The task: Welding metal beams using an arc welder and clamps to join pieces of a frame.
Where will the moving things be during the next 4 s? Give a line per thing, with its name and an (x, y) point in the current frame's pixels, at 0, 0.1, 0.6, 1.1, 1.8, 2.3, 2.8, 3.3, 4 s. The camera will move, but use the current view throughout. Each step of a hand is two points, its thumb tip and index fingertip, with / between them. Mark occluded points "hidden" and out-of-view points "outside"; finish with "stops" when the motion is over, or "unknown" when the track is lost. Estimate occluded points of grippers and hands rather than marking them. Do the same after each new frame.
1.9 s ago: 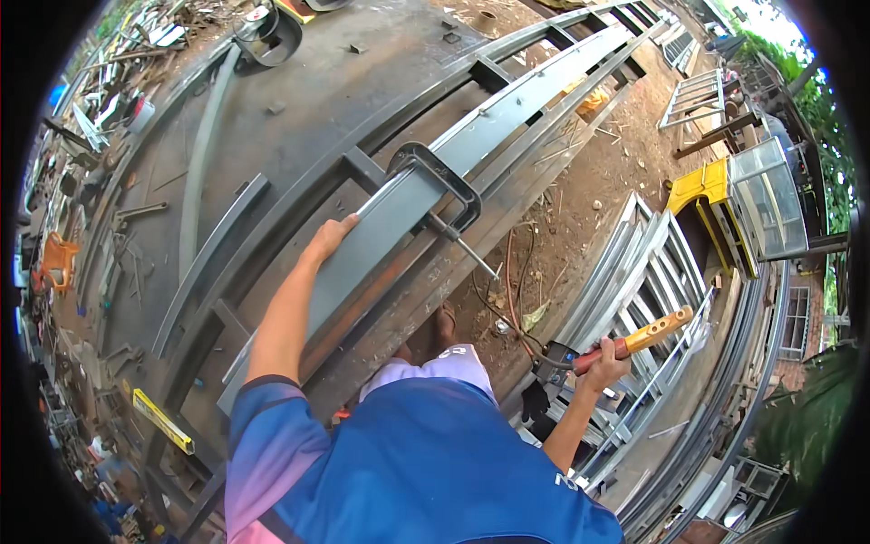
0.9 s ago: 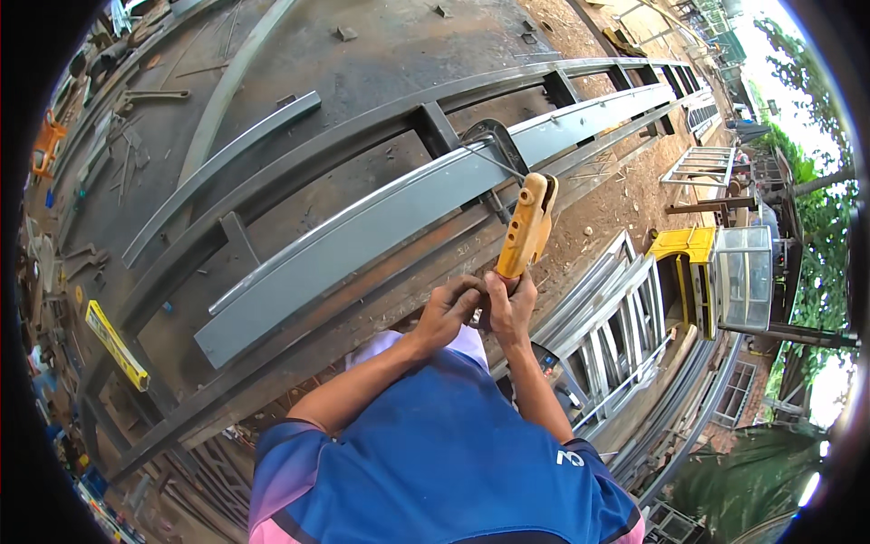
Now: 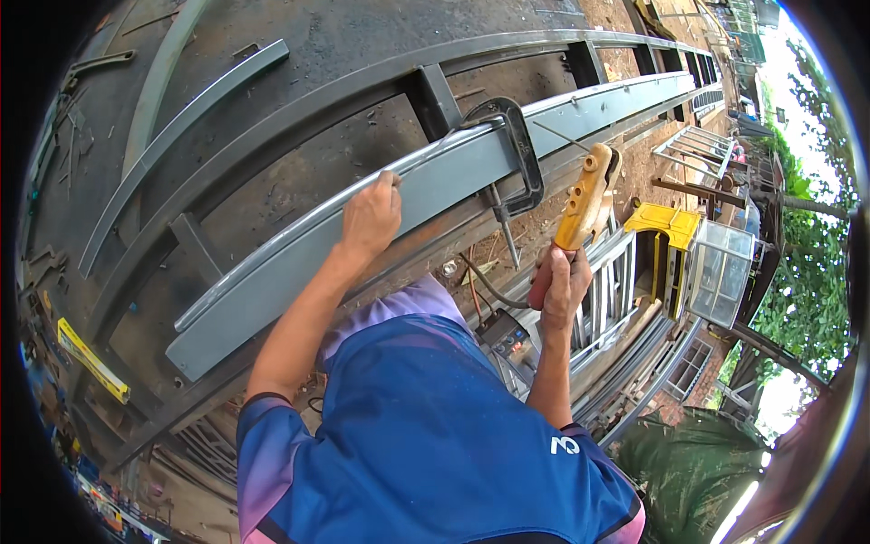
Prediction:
yellow and red electrode holder: (576, 222) (573, 218) (565, 207) (537, 185) (526, 175) stops
thin metal filler rod: (432, 154) (436, 152) (450, 146) (454, 147) (453, 146) (447, 148) (454, 148) stops
left hand: (394, 190)/(395, 184) (399, 180)/(398, 176) (412, 173)/(414, 164) (416, 171)/(422, 166) (421, 168)/(427, 161) (423, 168)/(425, 167) (425, 167)/(426, 158) (425, 168)/(428, 160) (419, 164)/(425, 165)
right hand: (556, 245)/(552, 249) (562, 246)/(554, 251) (547, 242)/(550, 248) (532, 222)/(540, 225) (523, 212)/(538, 216) stops

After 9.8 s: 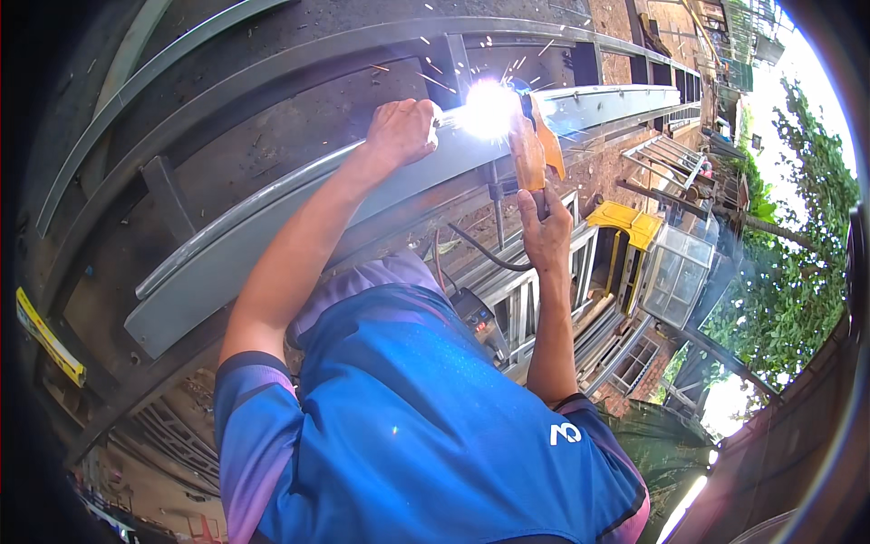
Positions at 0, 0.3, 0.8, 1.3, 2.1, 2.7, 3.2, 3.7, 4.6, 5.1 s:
yellow and red electrode holder: (531, 158) (535, 157) (528, 157) (535, 158) (526, 160) (592, 216) (579, 296) (555, 333) (552, 325) (552, 341)
black C-clamp: (500, 189) (500, 189) (500, 189) (500, 189) (500, 189) (500, 189) (500, 189) (500, 189) (519, 132) (538, 148)
thin metal filler rod: (461, 115) (461, 115) (460, 115) (455, 117) (448, 120) (488, 120) (475, 36) (517, 294) hidden hidden
left hand: (424, 128)/(427, 122) (427, 123)/(430, 118) (426, 128)/(432, 120) (426, 126)/(430, 121) (426, 133)/(427, 118) (517, 164)/(516, 155) (476, 38)/(483, 45) (510, 311)/(503, 307) (483, 226)/(470, 210) (475, 213)/(485, 222)
right hand: (524, 192)/(530, 197) (529, 192)/(531, 200) (523, 191)/(530, 199) (525, 193)/(529, 198) (520, 195)/(528, 197) (571, 241)/(560, 246) (564, 311)/(552, 312) (529, 332)/(530, 329) (535, 319)/(536, 324) (537, 334)/(536, 339)

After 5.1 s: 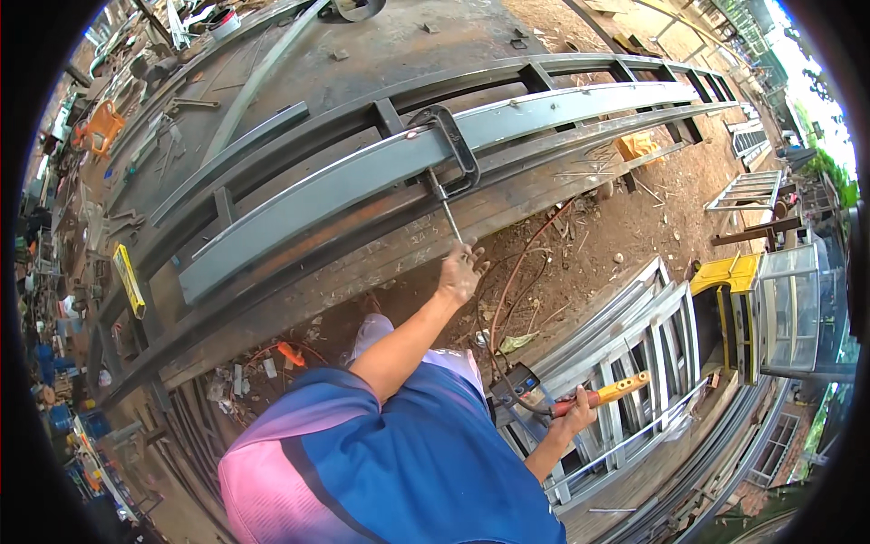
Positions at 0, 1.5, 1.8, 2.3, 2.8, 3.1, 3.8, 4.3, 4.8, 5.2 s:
yellow and red electrode holder: (604, 394) (797, 389) (782, 255) (639, 164) (600, 182) (602, 196) (611, 234) (593, 241) (591, 252) (542, 241)
black C-clamp: (458, 143) (373, 186) (323, 204) (345, 189) stops
thin metal filler rod: hidden hidden hidden (599, 144) (556, 163) (561, 174) (563, 215) (553, 221) (555, 239) (503, 242)
left hand: (454, 236)/(469, 245) (343, 237)/(362, 255) (305, 256)/(327, 272) (323, 244)/(342, 259) (356, 301)/(357, 292) (353, 295)/(342, 286) (353, 296)/(363, 297) (364, 296)/(365, 295) (370, 294)/(371, 307) (360, 297)/(363, 306)
right hand: (580, 386)/(581, 393) (792, 372)/(786, 367) (769, 245)/(761, 244) (600, 173)/(602, 165) (554, 205)/(563, 192) (557, 217)/(567, 204) (567, 248)/(581, 239) (550, 256)/(561, 250) (550, 265)/(565, 261) (490, 266)/(506, 261)

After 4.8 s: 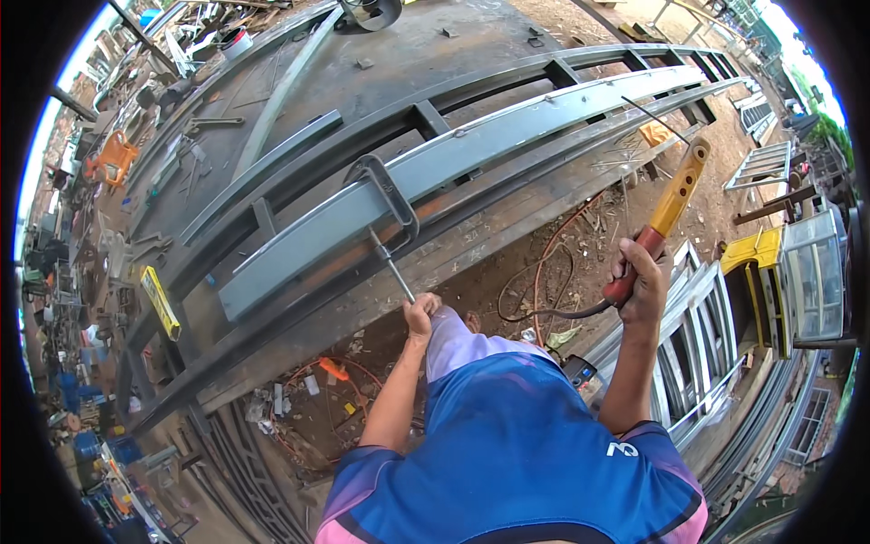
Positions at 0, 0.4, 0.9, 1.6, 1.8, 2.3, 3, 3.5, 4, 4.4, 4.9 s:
yellow and red electrode holder: (659, 226) (615, 221) (472, 244) (398, 221) (381, 204) (373, 215) (376, 215) (387, 220) (377, 213) (381, 215) (374, 202)
thin metal filler rod: (627, 218) (580, 225) (441, 269) (330, 205) (334, 207) (332, 210) (347, 195) (351, 202) (339, 204) stops
left hand: (429, 297)/(429, 311) (419, 301)/(421, 310) (430, 301)/(431, 305) (316, 230)/(317, 231) (316, 228)/(316, 228) (312, 232)/(313, 231) (325, 204)/(328, 206) (328, 211)/(332, 213) (314, 218)/(314, 218) (319, 223)/(321, 218) (323, 222)/(325, 218)
right hand: (627, 241)/(636, 238) (571, 249)/(583, 243) (427, 280)/(447, 278) (367, 251)/(386, 254) (360, 233)/(374, 240) (352, 245)/(366, 257) (362, 242)/(375, 254) (370, 256)/(380, 263) (356, 252)/(381, 248) (362, 256)/(386, 253) (362, 236)/(388, 231)

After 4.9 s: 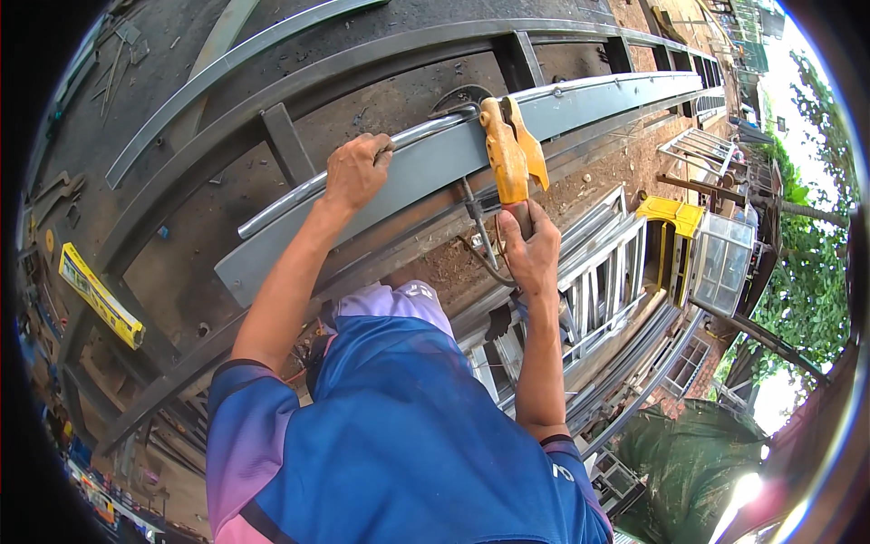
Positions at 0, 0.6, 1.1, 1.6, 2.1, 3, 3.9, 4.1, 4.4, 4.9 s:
yellow and red electrode holder: (511, 169) (503, 162) (496, 163) (490, 163) (485, 164) (494, 164) (493, 165) (492, 164) (491, 165) (498, 164)
thin metal filler rod: (424, 133) (423, 133) (418, 137) (416, 137) (406, 144) (412, 140) stops

